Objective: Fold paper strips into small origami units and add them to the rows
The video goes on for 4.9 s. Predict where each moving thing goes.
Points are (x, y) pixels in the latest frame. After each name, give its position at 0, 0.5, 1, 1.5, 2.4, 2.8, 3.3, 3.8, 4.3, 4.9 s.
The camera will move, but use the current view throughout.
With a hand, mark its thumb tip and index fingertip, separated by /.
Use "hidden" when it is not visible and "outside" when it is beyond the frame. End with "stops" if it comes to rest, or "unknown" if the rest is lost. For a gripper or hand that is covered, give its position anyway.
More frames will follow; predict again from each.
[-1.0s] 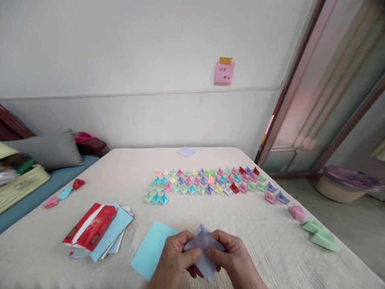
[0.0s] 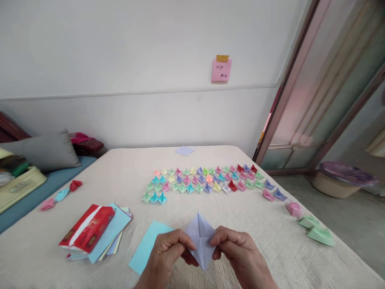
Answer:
purple folded origami paper: (201, 240) (199, 236) (199, 235) (208, 247) (205, 247) (200, 240) (198, 236) (199, 238) (202, 239) (203, 242)
left hand: (186, 244)/(196, 252) (196, 248)/(188, 248) (194, 248)/(188, 249) (199, 262)/(198, 264) (200, 244)/(198, 252) (196, 238)/(195, 242) (197, 235)/(197, 245) (195, 241)/(190, 249) (199, 246)/(203, 243) (202, 251)/(205, 238)
right hand: (218, 244)/(212, 247) (212, 250)/(215, 248) (209, 232)/(213, 249) (205, 251)/(210, 239) (203, 249)/(209, 242) (207, 242)/(208, 250) (206, 233)/(208, 245) (208, 241)/(216, 246) (210, 242)/(215, 241) (209, 237)/(213, 237)

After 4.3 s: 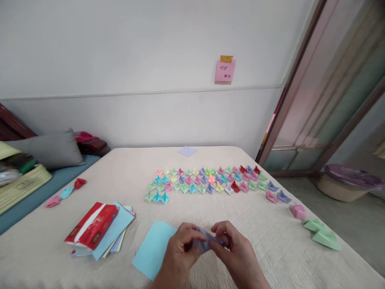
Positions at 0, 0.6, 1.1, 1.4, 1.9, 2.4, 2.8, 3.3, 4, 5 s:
purple folded origami paper: (206, 239) (206, 243) (206, 245) (205, 249) (204, 242) (204, 237) (204, 240) (207, 242) (207, 254) (202, 240)
left hand: (203, 246)/(207, 243) (206, 251)/(209, 238) (203, 260)/(211, 248) (205, 252)/(209, 248) (203, 248)/(207, 241) (205, 247)/(198, 224) (211, 259)/(214, 256) (210, 258)/(207, 243) (205, 247)/(200, 255) (200, 236)/(197, 242)
right hand: (214, 242)/(219, 242) (213, 237)/(217, 238) (216, 238)/(219, 247) (213, 237)/(215, 236) (207, 246)/(208, 236) (206, 241)/(209, 238) (206, 244)/(209, 236) (210, 244)/(213, 235) (209, 243)/(211, 232) (211, 244)/(210, 249)

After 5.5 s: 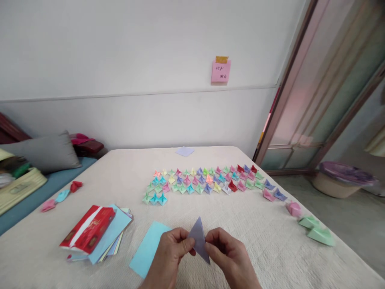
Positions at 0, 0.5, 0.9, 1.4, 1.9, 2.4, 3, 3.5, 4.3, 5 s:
purple folded origami paper: (199, 240) (202, 246) (201, 249) (203, 244) (201, 242) (201, 242) (199, 244) (199, 242) (195, 246) (197, 236)
left hand: (197, 239)/(195, 246) (202, 240)/(201, 240) (200, 240)/(199, 246) (199, 243)/(200, 226) (199, 243)/(197, 223) (205, 257)/(199, 219) (195, 234)/(195, 220) (196, 246)/(187, 214) (192, 234)/(188, 245) (200, 241)/(197, 251)
right hand: (204, 244)/(207, 248) (203, 243)/(207, 252) (205, 246)/(206, 253) (211, 241)/(214, 247) (209, 241)/(214, 248) (208, 237)/(211, 246) (204, 240)/(212, 248) (205, 244)/(212, 239) (194, 252)/(198, 264) (196, 240)/(201, 255)

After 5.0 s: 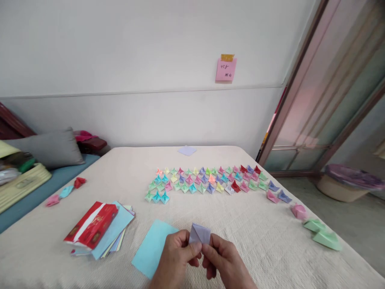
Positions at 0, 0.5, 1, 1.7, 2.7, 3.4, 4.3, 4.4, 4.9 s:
left hand: (203, 241)/(200, 251) (202, 238)/(195, 249) (203, 244)/(203, 250) (206, 247)/(203, 242) (194, 247)/(204, 253) (196, 249)/(197, 252) (195, 250)/(201, 256) (194, 249)/(200, 255) (195, 250)/(202, 258)
right hand: (199, 240)/(204, 255) (202, 241)/(205, 255) (208, 241)/(210, 230) (207, 244)/(212, 247) (216, 253)/(213, 254) (209, 250)/(208, 239) (211, 242)/(209, 246) (211, 239)/(208, 243) (210, 239)/(215, 252)

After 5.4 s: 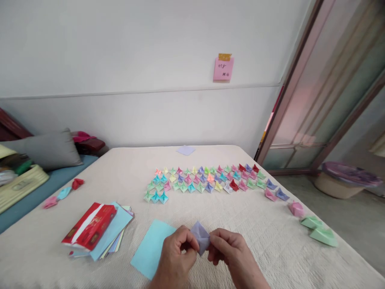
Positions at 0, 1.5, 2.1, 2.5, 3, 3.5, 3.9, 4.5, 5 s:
purple folded origami paper: (201, 238) (204, 240) (199, 237) (198, 236) (198, 232) (206, 251) (211, 254) (202, 241) (206, 252)
left hand: (191, 251)/(197, 253) (197, 232)/(196, 244) (199, 239)/(198, 248) (199, 238)/(197, 246) (201, 234)/(202, 247) (202, 247)/(206, 261) (206, 244)/(202, 240) (202, 241)/(198, 243) (202, 247)/(203, 256)
right hand: (207, 232)/(208, 249) (203, 237)/(210, 254) (205, 232)/(207, 254) (204, 232)/(205, 254) (202, 235)/(203, 244) (207, 257)/(204, 237) (209, 254)/(211, 252) (204, 243)/(207, 247) (209, 248)/(213, 256)

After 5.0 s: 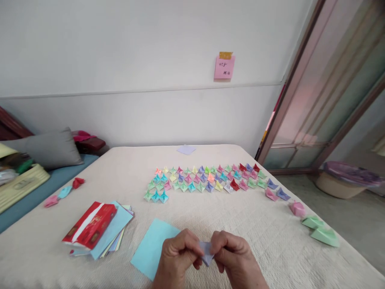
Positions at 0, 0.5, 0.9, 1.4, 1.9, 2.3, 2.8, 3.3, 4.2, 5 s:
purple folded origami paper: (206, 251) (205, 247) (201, 245) (204, 248) (202, 248) (203, 252) (203, 253) (201, 244) (204, 245) (203, 250)
left hand: (202, 247)/(203, 255) (209, 249)/(201, 248) (202, 245)/(194, 249) (208, 249)/(198, 254) (205, 244)/(199, 254) (204, 247)/(203, 258) (199, 239)/(196, 256) (209, 245)/(206, 256) (199, 245)/(202, 252) (207, 245)/(204, 245)
right hand: (209, 247)/(213, 256) (210, 249)/(210, 246) (214, 238)/(207, 243) (209, 243)/(211, 255) (206, 243)/(211, 257) (202, 249)/(206, 262) (205, 247)/(208, 260) (207, 241)/(211, 255) (212, 249)/(211, 252) (205, 246)/(207, 257)

